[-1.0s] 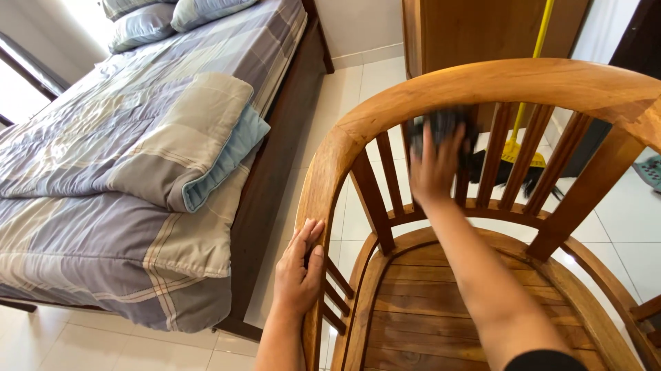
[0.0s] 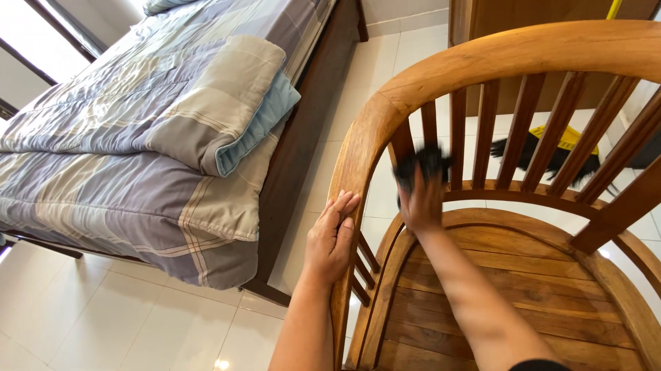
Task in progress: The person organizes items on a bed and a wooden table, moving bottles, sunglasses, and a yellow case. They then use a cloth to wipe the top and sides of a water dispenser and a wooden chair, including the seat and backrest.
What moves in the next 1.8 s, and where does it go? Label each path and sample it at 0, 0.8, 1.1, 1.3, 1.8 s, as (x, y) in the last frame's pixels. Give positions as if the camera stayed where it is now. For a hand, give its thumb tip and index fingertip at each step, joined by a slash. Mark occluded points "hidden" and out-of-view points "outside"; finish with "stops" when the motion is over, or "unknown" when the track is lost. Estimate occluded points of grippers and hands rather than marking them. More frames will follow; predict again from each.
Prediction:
black cloth: (423, 167) (429, 198) (371, 241) (382, 270) (359, 307)
left hand: (349, 218)/(352, 196) (341, 212)/(348, 191) (329, 206)/(334, 180) (328, 205)/(334, 182) (348, 217)/(351, 196)
right hand: (398, 184)/(418, 160) (418, 209)/(428, 186) (359, 264)/(363, 240) (379, 287)/(377, 264) (372, 303)/(373, 297)

